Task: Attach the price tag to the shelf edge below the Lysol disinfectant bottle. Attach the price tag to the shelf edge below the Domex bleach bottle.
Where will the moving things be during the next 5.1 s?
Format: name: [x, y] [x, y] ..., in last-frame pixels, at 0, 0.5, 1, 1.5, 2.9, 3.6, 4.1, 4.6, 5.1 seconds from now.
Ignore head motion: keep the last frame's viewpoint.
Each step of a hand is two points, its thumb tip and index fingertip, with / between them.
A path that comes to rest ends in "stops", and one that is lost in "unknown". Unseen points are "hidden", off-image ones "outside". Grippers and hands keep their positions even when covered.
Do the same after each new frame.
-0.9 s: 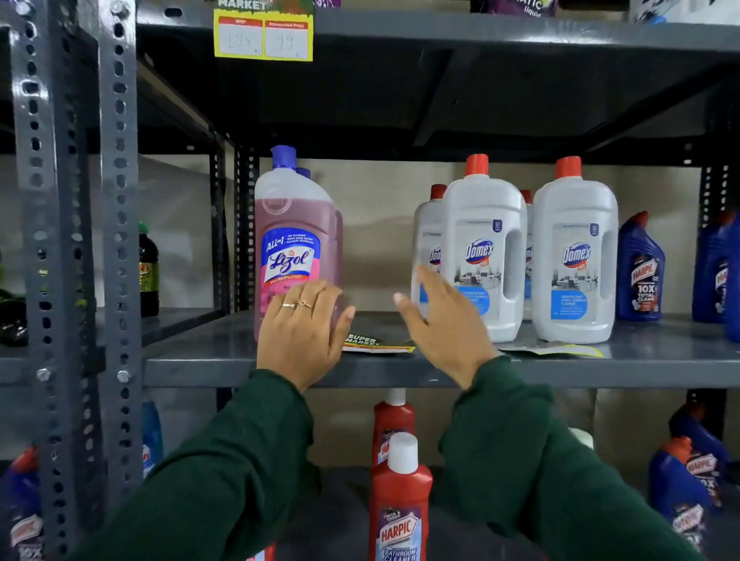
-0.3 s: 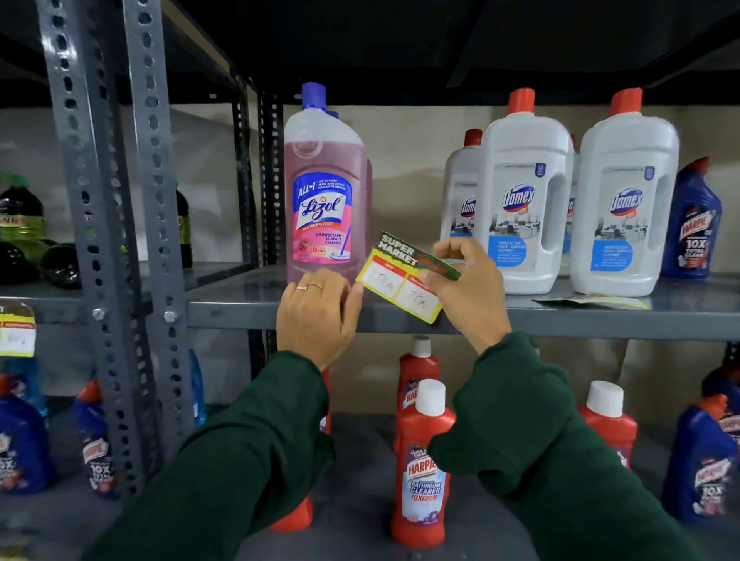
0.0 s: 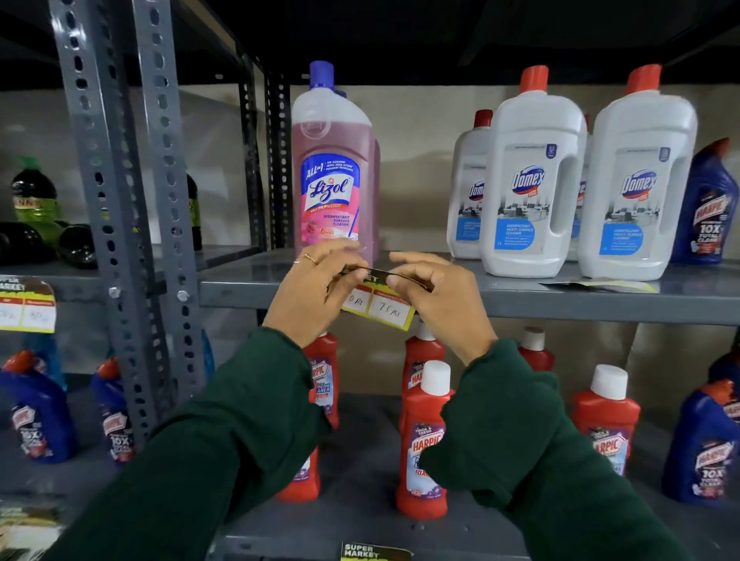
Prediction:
yellow supermarket price tag marked 150/75: [377, 300] [361, 333] [357, 317] [366, 319] [330, 317] stops
yellow supermarket price tag marked 200/160: [601, 286] [601, 286] [601, 286] [601, 286] [579, 292] [607, 324] [583, 342] [576, 323] [570, 326]
left hand: [362, 269]/[361, 259] [345, 307]/[342, 303] [341, 288]/[336, 293] [346, 278]/[347, 274] [542, 288]/[524, 290] [606, 301]/[603, 295] [588, 317]/[593, 320] [588, 295]/[588, 297] [601, 287]/[571, 288]
right hand: [391, 281]/[384, 277] [379, 304]/[387, 314] [378, 287]/[384, 299] [360, 288]/[399, 282] [612, 274]/[603, 260] [643, 301]/[634, 293] [626, 321]/[632, 325] [629, 297]/[632, 303] [623, 289]/[628, 291]

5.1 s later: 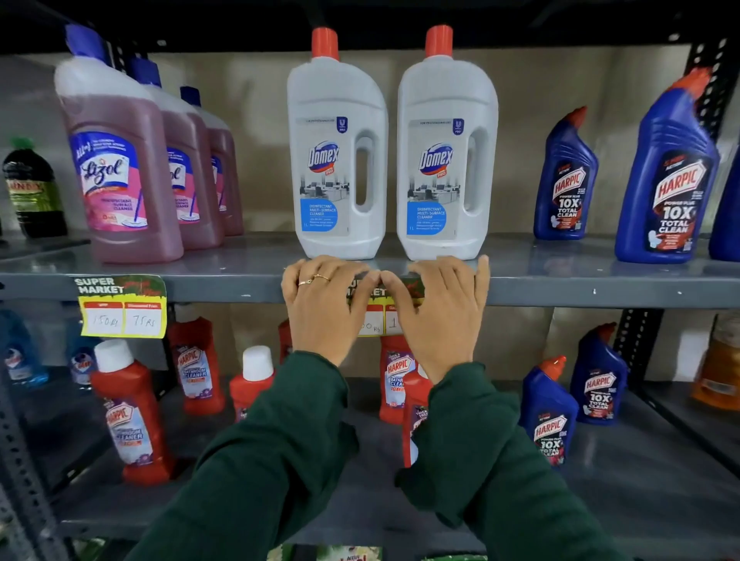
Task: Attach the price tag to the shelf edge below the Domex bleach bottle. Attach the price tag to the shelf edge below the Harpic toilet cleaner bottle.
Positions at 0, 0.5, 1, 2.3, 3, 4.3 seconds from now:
yellow supermarket price tag marked 200/160: [380, 309] [383, 305] [351, 307] stops
left hand: [370, 270]/[363, 271] [339, 266]/[343, 259] [475, 242]/[475, 230] outside outside/[736, 298] outside/[714, 265]
right hand: [392, 272]/[412, 273] [431, 277]/[425, 269] [585, 270]/[561, 251] outside outside outside

